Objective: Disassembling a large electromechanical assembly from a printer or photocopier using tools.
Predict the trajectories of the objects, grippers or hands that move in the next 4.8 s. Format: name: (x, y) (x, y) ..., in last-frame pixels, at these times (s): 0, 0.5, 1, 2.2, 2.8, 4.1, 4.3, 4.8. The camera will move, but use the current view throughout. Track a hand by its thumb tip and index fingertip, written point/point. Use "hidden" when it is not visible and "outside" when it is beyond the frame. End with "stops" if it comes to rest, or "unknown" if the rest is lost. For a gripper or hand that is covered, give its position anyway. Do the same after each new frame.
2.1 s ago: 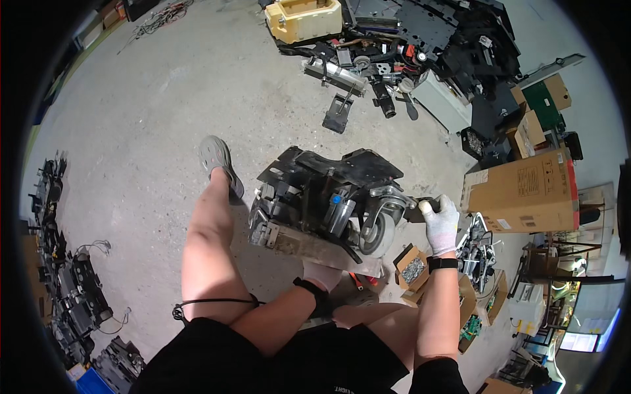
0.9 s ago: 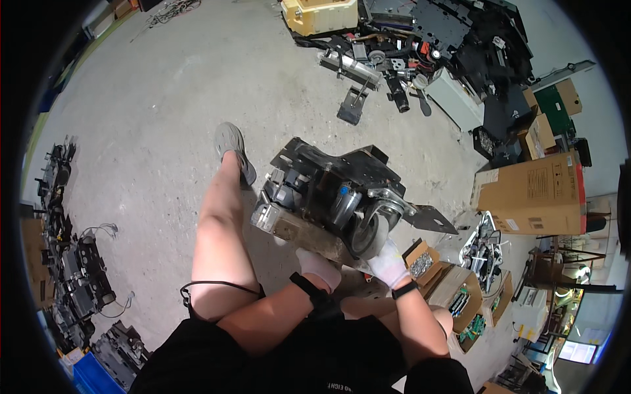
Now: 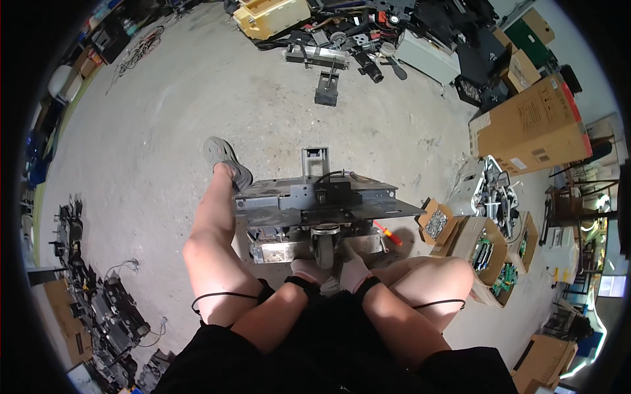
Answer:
black metal chassis assembly with caster wheel: (317, 209) (304, 213) (308, 211) (296, 206) (305, 205) (303, 204) (310, 203) (305, 204)
left hand: (335, 259)/(327, 240) (279, 255)/(286, 251) (289, 213)/(294, 212) (292, 202)/(289, 199) (296, 210)/(293, 206) (318, 219)/(318, 217) (327, 215)/(328, 220) (323, 217)/(319, 203)
right hand: (337, 245)/(326, 248) (342, 236)/(324, 233) (337, 239)/(322, 241) (327, 233)/(321, 244) (336, 233)/(325, 242) (325, 234)/(319, 235) stops

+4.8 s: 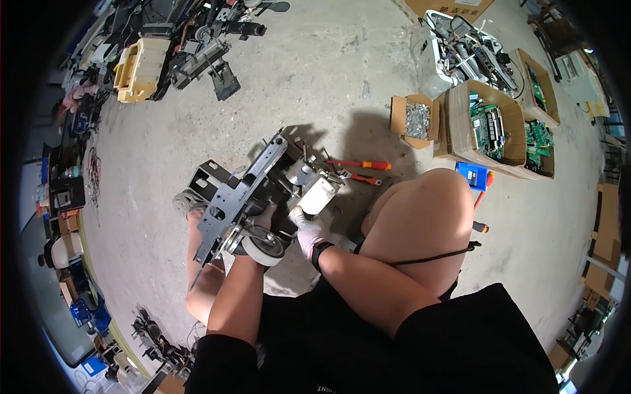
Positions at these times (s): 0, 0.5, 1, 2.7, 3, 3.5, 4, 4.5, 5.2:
black metal chassis assembly with caster wheel: (258, 199) (260, 203) (256, 203) (253, 203) (261, 195) (260, 197) (254, 195) (223, 208) (222, 203)
left hand: (275, 203)/(266, 191) (275, 210)/(270, 199) (276, 203)/(273, 193) (234, 227)/(240, 218) (258, 268)/(261, 267) (215, 250)/(207, 247) (217, 251)/(208, 246) (214, 249)/(210, 243) (212, 257)/(206, 248)
right hand: (295, 208)/(296, 212) (299, 207)/(300, 208) (298, 207)/(299, 208) (295, 203)/(294, 208) (304, 198)/(304, 207) (300, 200)/(304, 203) (293, 203)/(292, 197) unknown

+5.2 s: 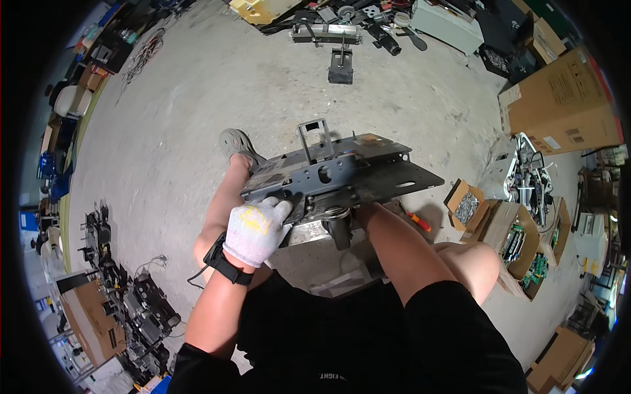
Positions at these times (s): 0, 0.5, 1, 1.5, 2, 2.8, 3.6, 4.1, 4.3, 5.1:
left hand: (284, 222)/(287, 211) (296, 223)/(291, 211) (302, 215)/(294, 207) (315, 249)/(313, 244) (286, 256)/(296, 233) (290, 263)/(305, 246) (292, 266)/(310, 247) (293, 265)/(311, 247) (294, 263)/(310, 247) (297, 255)/(317, 235)

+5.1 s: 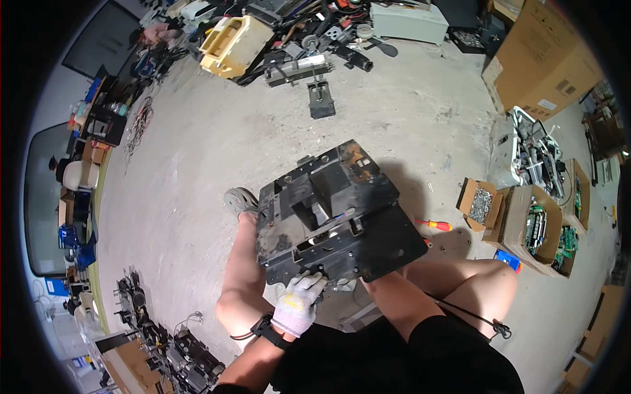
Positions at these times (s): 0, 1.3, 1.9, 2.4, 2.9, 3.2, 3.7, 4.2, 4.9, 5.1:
black metal chassis assembly with caster wheel: (333, 217) (325, 223) (324, 219) (333, 219) (334, 222) (334, 221) (330, 216) (338, 209) (348, 195) (327, 207)
grey gear motor with blue tag: hidden hidden (396, 264) (555, 308) (525, 363) (526, 389) (614, 230) (539, 197) (559, 168) hidden
left hand: (310, 300)/(324, 279) (304, 281)/(318, 264) (311, 273)/(319, 262) (303, 274)/(314, 262) (305, 271)/(315, 260) (308, 270)/(314, 261) (306, 271)/(316, 262) (296, 279)/(310, 269) (295, 283)/(313, 266) (292, 290)/(305, 275)
right hand: (324, 232)/(324, 236) (363, 237)/(364, 244) (403, 255)/(392, 253) (536, 319)/(541, 308) (532, 350)/(557, 341) outside/(533, 368) (620, 241)/(605, 228) (547, 196)/(537, 199) (561, 169)/(556, 168) (547, 156)/(540, 154)

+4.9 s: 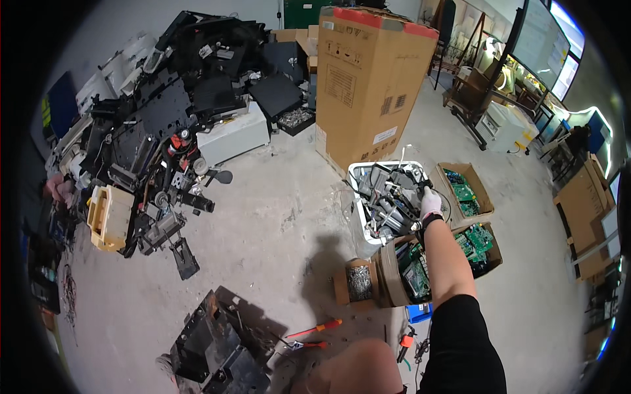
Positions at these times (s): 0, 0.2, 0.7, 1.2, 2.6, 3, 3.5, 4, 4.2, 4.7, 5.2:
black metal chassis assembly with caster wheel: (222, 350) (212, 365) (207, 374) outside outside (200, 393) outside (210, 391) (211, 388) (208, 364) (207, 359)
left hand: outside outside outside outside outside/(178, 391) outside/(174, 391) outside/(174, 393) outside outside outside/(155, 392) outside
right hand: (426, 185)/(422, 188) (390, 202)/(382, 206) (250, 360)/(268, 365) (233, 353)/(244, 360) (377, 222)/(367, 228) unknown

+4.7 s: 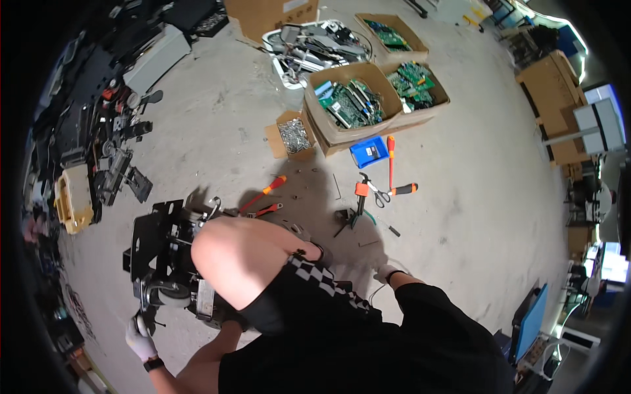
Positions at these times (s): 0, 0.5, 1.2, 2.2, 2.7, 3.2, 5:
black metal chassis assembly with caster wheel: (173, 261) (173, 258) (177, 260) (165, 289) (164, 290) (163, 289) (154, 293)
thin metal wrench: hidden hidden (255, 219) (163, 234) (168, 234) (166, 242) hidden
left hand: (138, 317)/(137, 316) (142, 322)/(141, 325) (148, 331)/(148, 331) (147, 302)/(149, 306) (148, 302)/(149, 306) stops
right hand: (372, 275)/(376, 271) (263, 227)/(263, 223) (257, 217)/(260, 213) (161, 259)/(165, 254) (164, 256)/(168, 254) (164, 260)/(165, 261) (137, 260)/(157, 268)

